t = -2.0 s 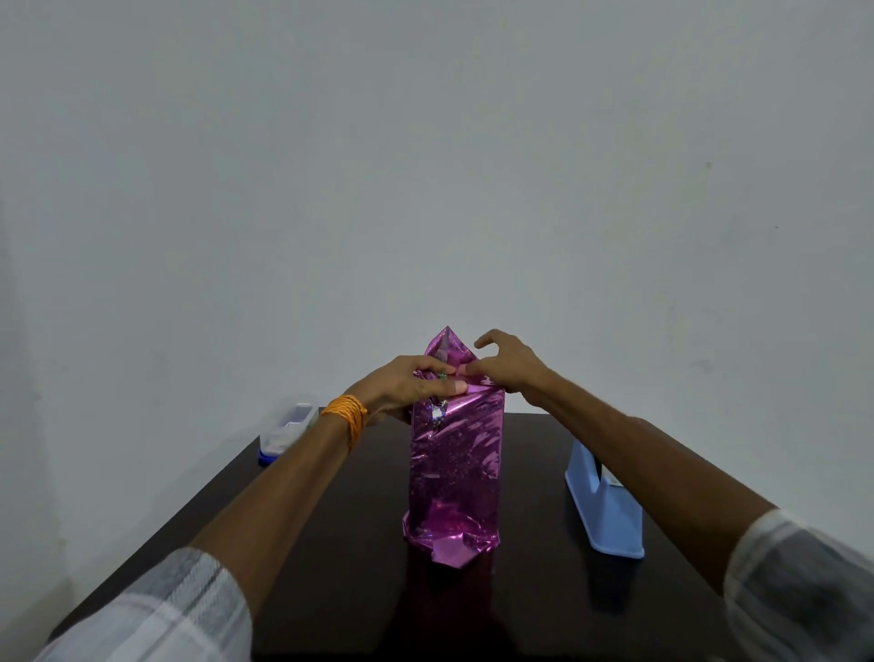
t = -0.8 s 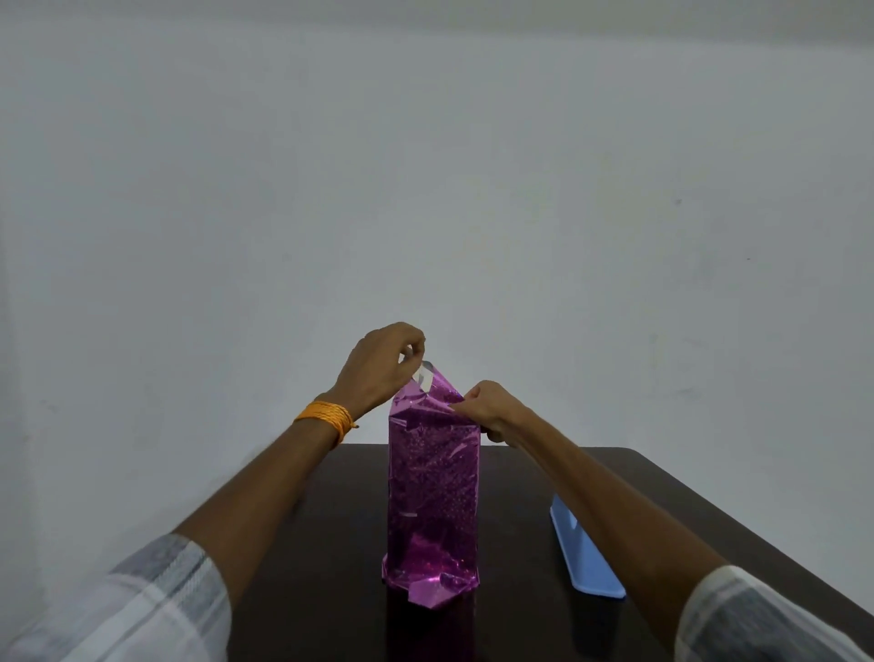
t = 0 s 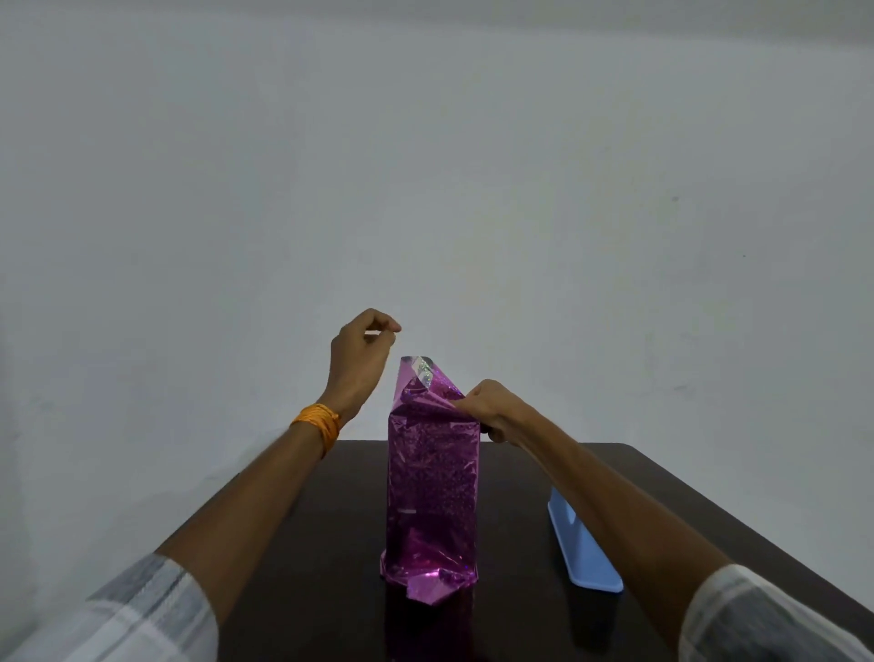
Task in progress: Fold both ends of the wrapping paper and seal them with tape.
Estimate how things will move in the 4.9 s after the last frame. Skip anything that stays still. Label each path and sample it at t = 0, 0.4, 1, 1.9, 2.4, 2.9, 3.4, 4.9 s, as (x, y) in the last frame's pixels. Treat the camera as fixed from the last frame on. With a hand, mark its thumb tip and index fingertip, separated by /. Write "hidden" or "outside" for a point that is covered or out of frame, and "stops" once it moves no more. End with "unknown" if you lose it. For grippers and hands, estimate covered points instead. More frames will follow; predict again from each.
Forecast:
left hand: (386, 332)/(398, 332) (372, 393)/(381, 388) (395, 402)/(406, 405) (428, 410)/(436, 402) (424, 410)/(433, 397) (448, 406)/(428, 410) (429, 404)/(422, 415) (424, 402)/(429, 400)
right hand: (435, 407)/(475, 406) (445, 342)/(450, 365) (430, 348)/(435, 362) (465, 409)/(455, 408) (475, 366)/(461, 336) (466, 410)/(465, 391) (469, 413)/(472, 391) (588, 496)/(597, 498)

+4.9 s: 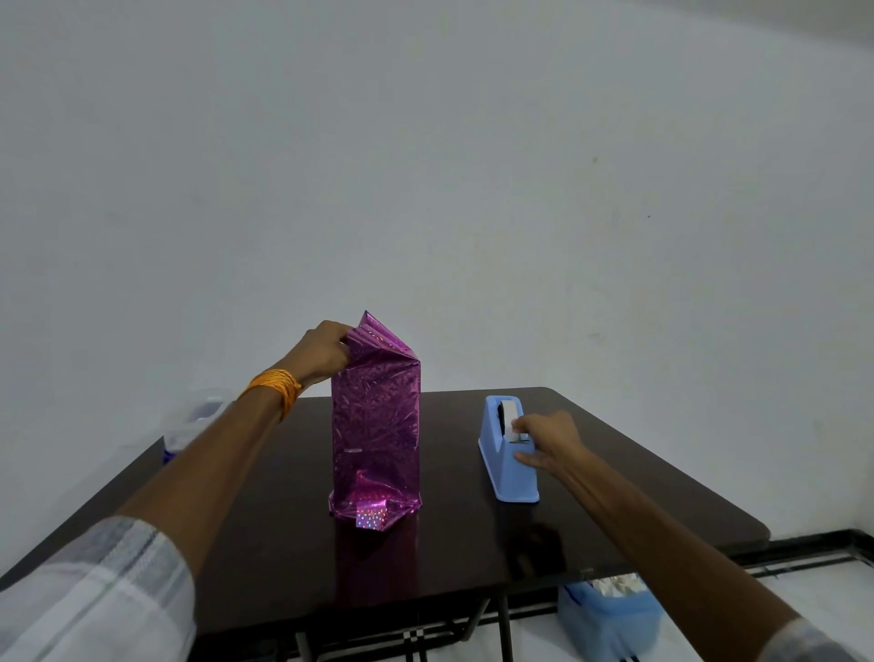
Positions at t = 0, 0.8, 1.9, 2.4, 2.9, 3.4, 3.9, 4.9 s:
piece of clear tape: hidden (513, 434) (473, 410) (429, 398) (429, 369) (392, 332) (374, 353) hidden
left hand: (361, 353)/(365, 352) (367, 353)/(369, 355) (374, 357)/(379, 354) (375, 357)/(387, 353) (373, 358)/(385, 353) (377, 369)/(377, 343) (373, 372)/(363, 320) (370, 374)/(365, 334)
right hand: (513, 431)/(521, 432) (512, 437)/(519, 449) (472, 402)/(478, 411) (426, 395)/(430, 397) (427, 361)/(430, 367) (389, 331)/(388, 302) (378, 354)/(371, 330) (392, 353)/(412, 333)

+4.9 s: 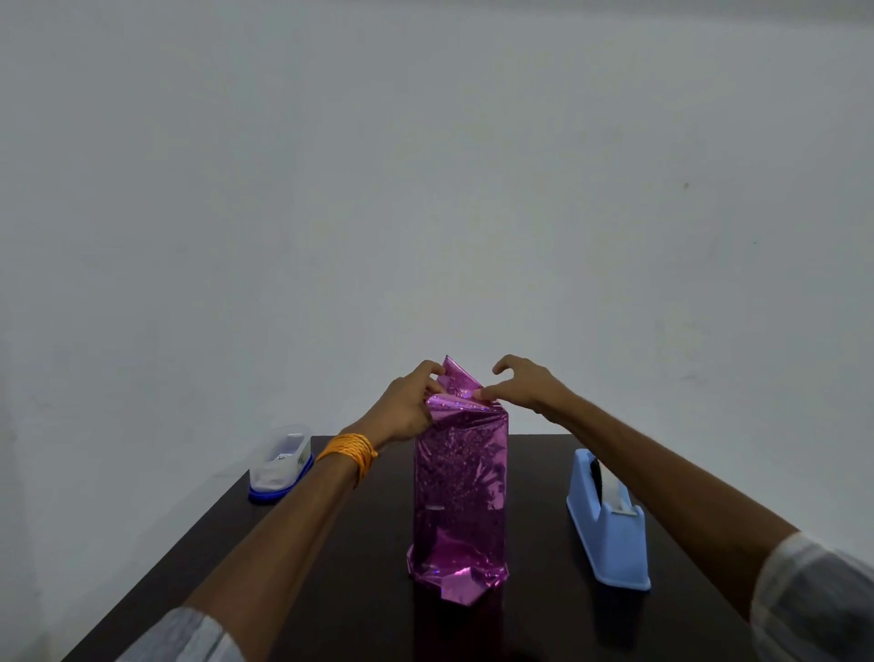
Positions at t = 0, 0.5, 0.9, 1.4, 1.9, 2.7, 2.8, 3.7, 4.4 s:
left hand: (452, 417)/(446, 373) (449, 372)/(452, 376) (412, 398)/(438, 388) (444, 386)/(447, 395) (450, 374)/(443, 363) (451, 378)/(447, 373) (453, 376)/(446, 369) (458, 373)/(451, 357) (455, 379)/(453, 366)
right hand: (474, 394)/(494, 373) (487, 370)/(492, 374) (454, 400)/(452, 392) (460, 356)/(457, 366) (459, 359)/(460, 355) (464, 353)/(457, 348) (468, 353)/(457, 349) (466, 356)/(463, 352) (464, 358)/(455, 352)

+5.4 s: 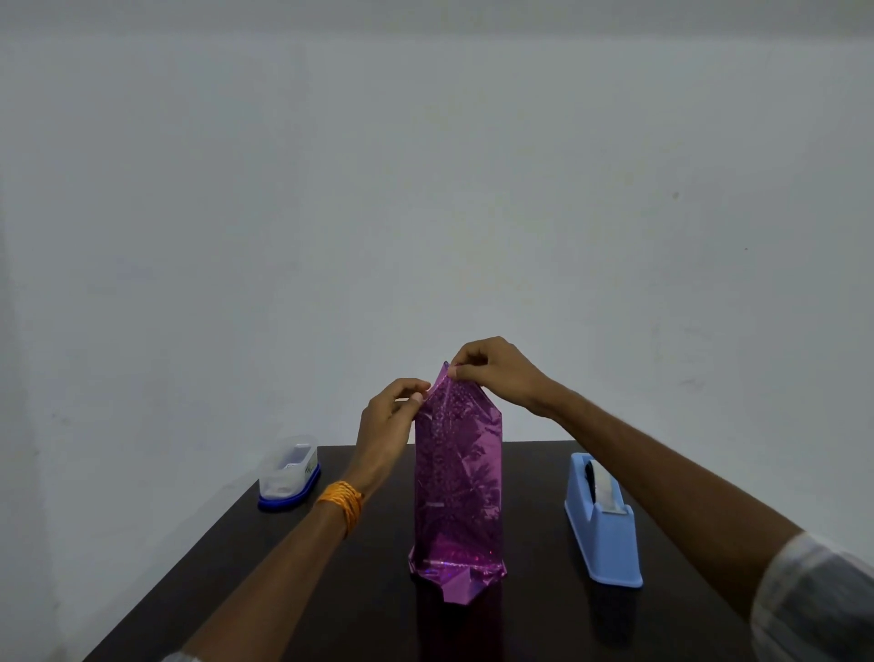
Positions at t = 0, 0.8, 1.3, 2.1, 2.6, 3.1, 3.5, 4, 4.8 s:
left hand: (417, 391)/(431, 387) (425, 410)/(422, 397) (427, 412)/(440, 416) (438, 406)/(443, 407) (441, 404)/(443, 406) (431, 379)/(436, 388) (438, 398)/(456, 405) (455, 409)/(448, 424) (468, 428)/(452, 414)
right hand: (453, 368)/(450, 376) (450, 386)/(465, 398) (448, 403)/(456, 415) (449, 406)/(453, 388) (463, 399)/(474, 388) (463, 414)/(466, 390) (464, 416)/(465, 390) (514, 396)/(519, 395) (612, 511)/(623, 511)

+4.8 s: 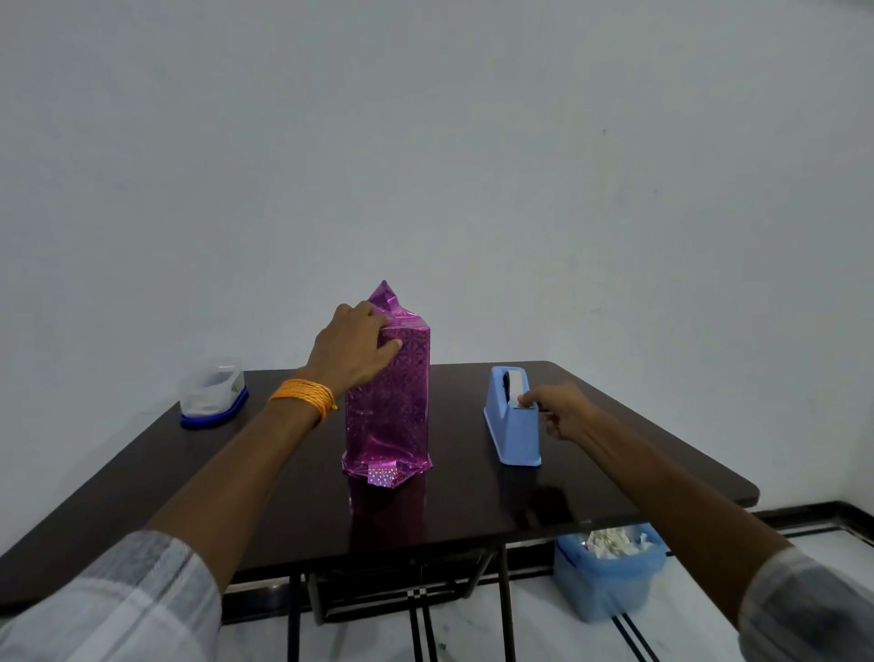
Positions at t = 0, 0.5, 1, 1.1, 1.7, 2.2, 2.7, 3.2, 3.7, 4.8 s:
piece of clear tape: hidden hidden (521, 408) (523, 412) (538, 404) (447, 338) (409, 303) (402, 315) (401, 324) hidden
left hand: (399, 337)/(384, 325) (404, 339)/(387, 327) (397, 337)/(384, 328) (394, 334)/(383, 332) (391, 331)/(382, 336) (377, 321)/(371, 342) (382, 309)/(384, 330) (379, 308)/(384, 324) (380, 308)/(385, 326) (383, 322)/(385, 333)
right hand: (524, 409)/(533, 408) (523, 396)/(525, 400) (520, 411)/(524, 421) (520, 418)/(523, 429) (539, 399)/(542, 406) (445, 330)/(450, 337) (412, 305)/(396, 259) (406, 314)/(382, 281) (395, 321)/(391, 275) (515, 384)/(527, 399)

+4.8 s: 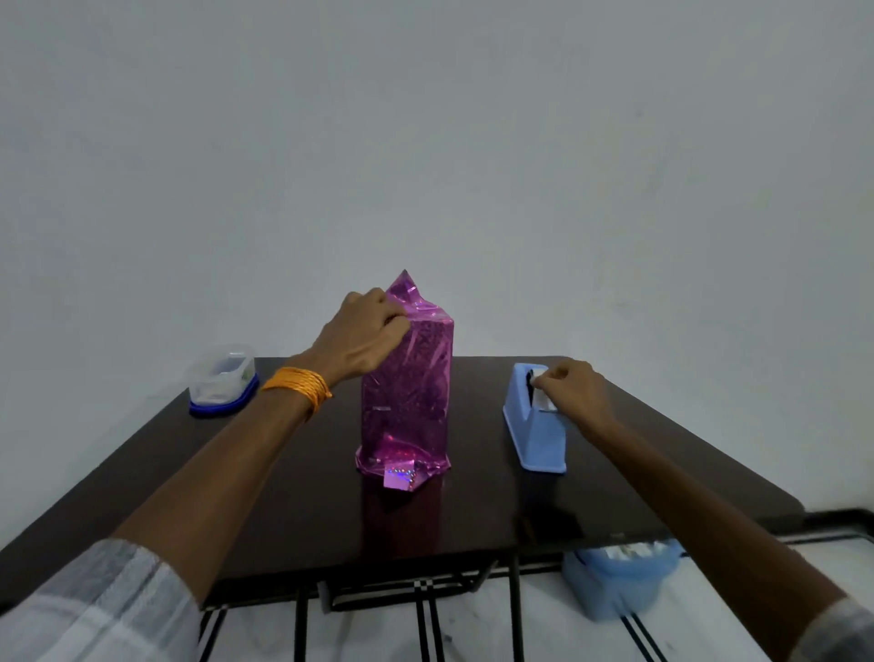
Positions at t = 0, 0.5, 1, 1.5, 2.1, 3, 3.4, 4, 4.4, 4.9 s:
piece of clear tape: hidden hidden hidden (545, 411) (514, 324) (398, 276) (402, 281) (398, 284) (391, 293) (391, 306)
left hand: (403, 313)/(403, 325) (419, 349)/(402, 322) (420, 350)/(403, 320) (418, 345)/(403, 315) (414, 340)/(404, 316) (379, 269)/(379, 235) (404, 286)/(402, 275) (393, 280)/(395, 279) (389, 287)/(381, 287) (389, 302)/(382, 298)
right hand: (538, 382)/(551, 399) (548, 409)/(555, 412) (547, 395)/(547, 398) (541, 417)/(546, 430) (520, 346)/(517, 322) (424, 323)/(404, 277) (429, 326)/(402, 292) (421, 318)/(398, 266) (426, 320)/(400, 273) (432, 326)/(402, 277)

